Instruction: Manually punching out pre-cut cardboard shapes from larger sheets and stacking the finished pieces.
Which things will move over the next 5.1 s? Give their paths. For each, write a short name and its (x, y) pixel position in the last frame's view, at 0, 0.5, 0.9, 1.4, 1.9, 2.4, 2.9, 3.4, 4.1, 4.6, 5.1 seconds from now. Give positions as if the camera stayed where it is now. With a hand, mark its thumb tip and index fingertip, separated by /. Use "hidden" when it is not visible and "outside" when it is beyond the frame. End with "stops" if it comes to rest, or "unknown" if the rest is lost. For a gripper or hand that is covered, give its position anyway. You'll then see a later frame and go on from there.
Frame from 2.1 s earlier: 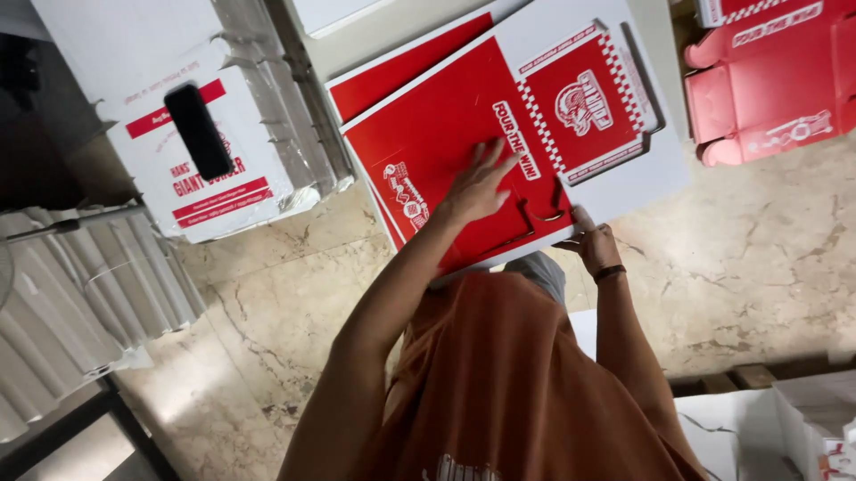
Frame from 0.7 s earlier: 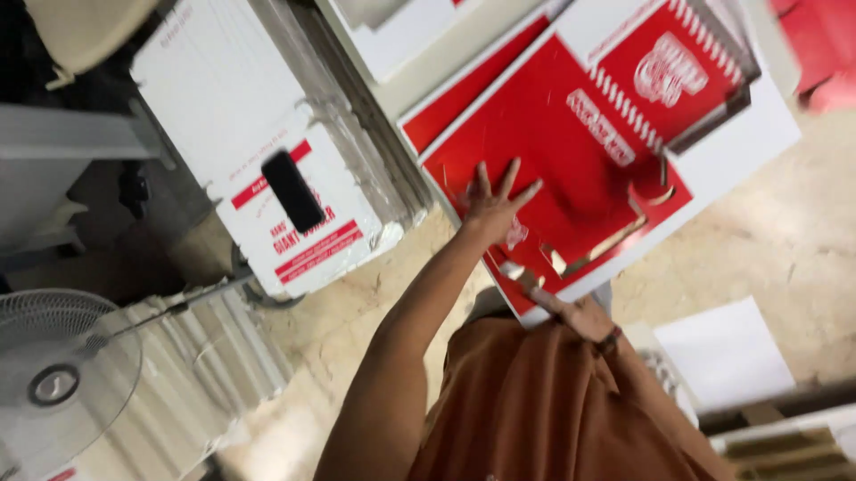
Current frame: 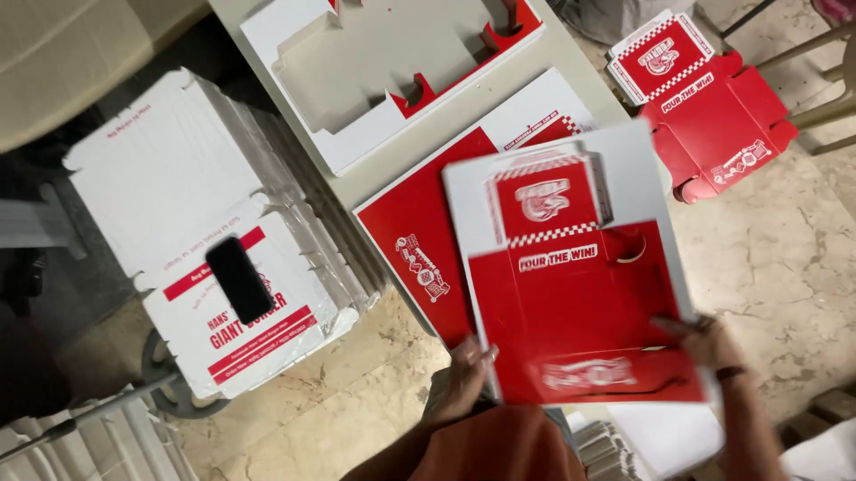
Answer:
red and white die-cut cardboard sheets: (572, 267) (521, 250) (517, 242) (516, 227) (517, 220) (504, 219) (509, 216) (517, 214) (524, 224) (525, 224) (533, 224)
left hand: (494, 347)/(475, 330) (566, 322)/(578, 326) (632, 354)/(634, 337) (647, 246)/(624, 193) (639, 235)/(624, 187) (606, 244)/(629, 203) (621, 235)/(618, 203) (551, 295)/(538, 232) (556, 282)/(544, 230) (543, 349)/(517, 307) (540, 342)/(517, 303)
right hand: (657, 326)/(655, 320) (567, 164)/(573, 122) (690, 228)/(679, 236) (663, 227)/(640, 232) (658, 227)/(660, 261) (630, 230)/(644, 246) (658, 233)/(666, 248) (536, 295)/(540, 308) (574, 297)/(576, 322) (577, 294)/(579, 316) (685, 227)/(657, 213)

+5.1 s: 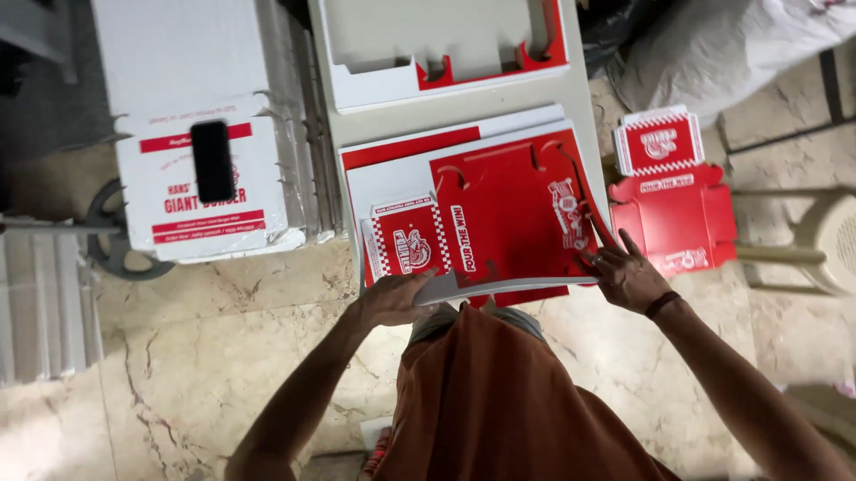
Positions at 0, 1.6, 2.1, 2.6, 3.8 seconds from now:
red and white die-cut cardboard sheets: (479, 220) (501, 175) (501, 190) (470, 216) (475, 222)
left hand: (435, 312)/(435, 277) (310, 248)/(308, 243) (335, 235)/(337, 190) (391, 325)/(396, 275) (363, 253)/(363, 267)
right hand: (593, 276)/(578, 256) (684, 200)/(708, 201) (685, 148)/(651, 136) (572, 288)/(578, 270) (567, 204)/(590, 212)

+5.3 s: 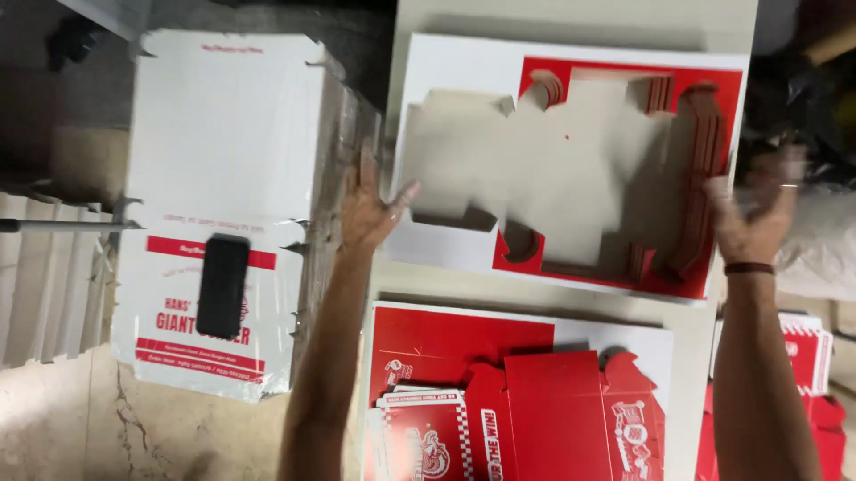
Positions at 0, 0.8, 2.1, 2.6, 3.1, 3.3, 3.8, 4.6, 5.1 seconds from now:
red and white die-cut cardboard sheets: (568, 163) (546, 164) (551, 195) stops
bunch of red box cutouts: (522, 428) (522, 428) (525, 437) outside outside outside outside outside (772, 406)
left hand: (419, 198)/(371, 148) (416, 268)/(443, 225) (398, 437)/(374, 393) outside outside/(349, 434) (360, 452)/(362, 404) (406, 437)/(414, 392) outside (517, 434)/(509, 404)
right hand: (709, 190)/(771, 155) (656, 296)/(663, 276) (639, 452)/(663, 447) outside outside outside outside outside outside

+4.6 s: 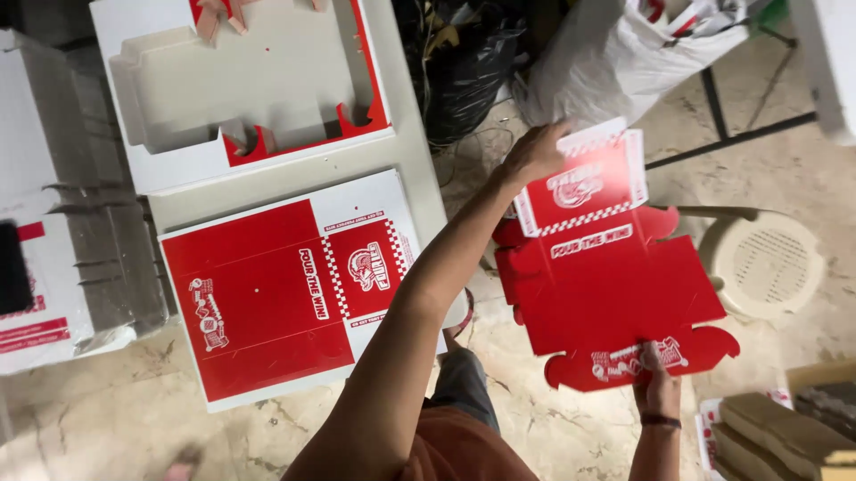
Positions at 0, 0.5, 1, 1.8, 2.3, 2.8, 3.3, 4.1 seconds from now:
bunch of red box cutouts: (609, 261) (568, 229) (559, 231) stops
red and white die-cut cardboard sheets: (297, 287) (297, 287) (353, 268) (356, 261) (334, 271) (345, 274) (314, 309) (282, 230)
left hand: (570, 153)/(577, 130) (283, 287)/(261, 262) (217, 363)/(204, 353) (212, 367)/(207, 353) (207, 364)/(203, 348) (212, 361)/(207, 348) (95, 442)/(100, 404) outside
right hand: (645, 342)/(639, 338) (594, 289)/(595, 298) (552, 280)/(555, 285) (447, 304)/(464, 305) (382, 335)/(409, 330) (395, 352)/(412, 351) (444, 337)/(438, 315) (414, 196)/(434, 196)

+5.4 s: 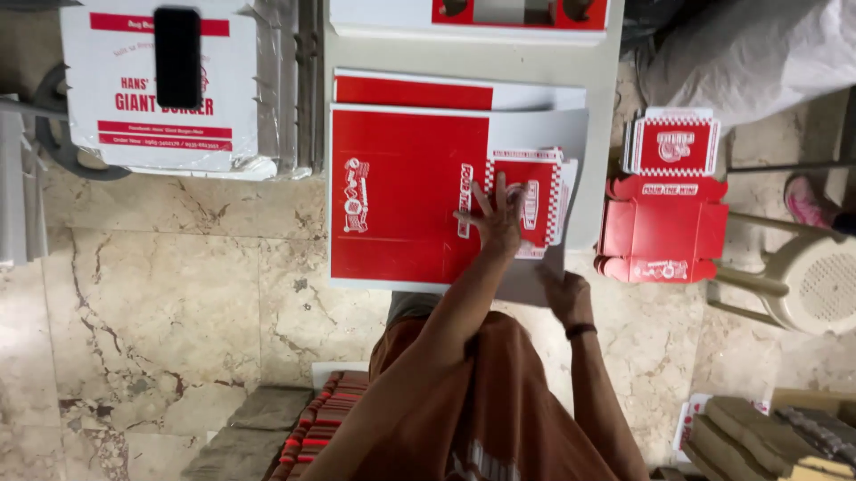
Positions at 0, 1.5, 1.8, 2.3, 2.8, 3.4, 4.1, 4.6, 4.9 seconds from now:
red and white die-cut cardboard sheets: (455, 200) (460, 186) (473, 185) (459, 183) (445, 194) (473, 175) (475, 184) (471, 181) (483, 209)
left hand: (522, 220)/(524, 178) (478, 239)/(504, 221) (493, 231)/(512, 214) (426, 258)/(459, 217) (414, 252)/(446, 214) (407, 275)/(423, 216) (383, 218)/(420, 192) (404, 169)/(404, 129) (389, 198)/(377, 163)
right hand: (539, 259)/(547, 275) (492, 251)/(487, 250) (499, 254)/(496, 257) (472, 278)/(467, 263) (461, 260)/(453, 259) (407, 262)/(422, 288) (394, 294)/(403, 271) (407, 276)/(396, 271) (475, 311)/(480, 290)

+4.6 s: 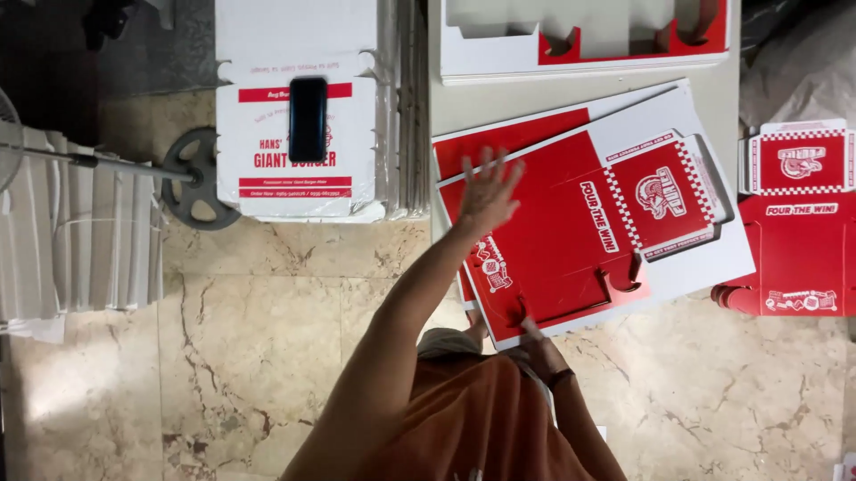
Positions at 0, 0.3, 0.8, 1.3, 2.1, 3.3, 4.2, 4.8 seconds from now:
red and white die-cut cardboard sheets: (593, 216) (601, 245) (587, 245) (562, 222) (569, 210) (581, 198) (587, 221) (583, 215)
left hand: (519, 208)/(519, 169) (503, 237)/(491, 203) (571, 354)/(577, 359) (630, 332)/(641, 309) (682, 272)/(690, 235) (661, 274)/(682, 247) (573, 292)/(591, 241) (583, 275)/(581, 232)
right hand: (527, 317)/(510, 312) (591, 357)/(593, 333) (681, 249)/(697, 247) (726, 311)/(747, 347) (693, 290)/(686, 326) (691, 291)/(686, 302) (588, 298)/(573, 314) (589, 292)/(575, 314)

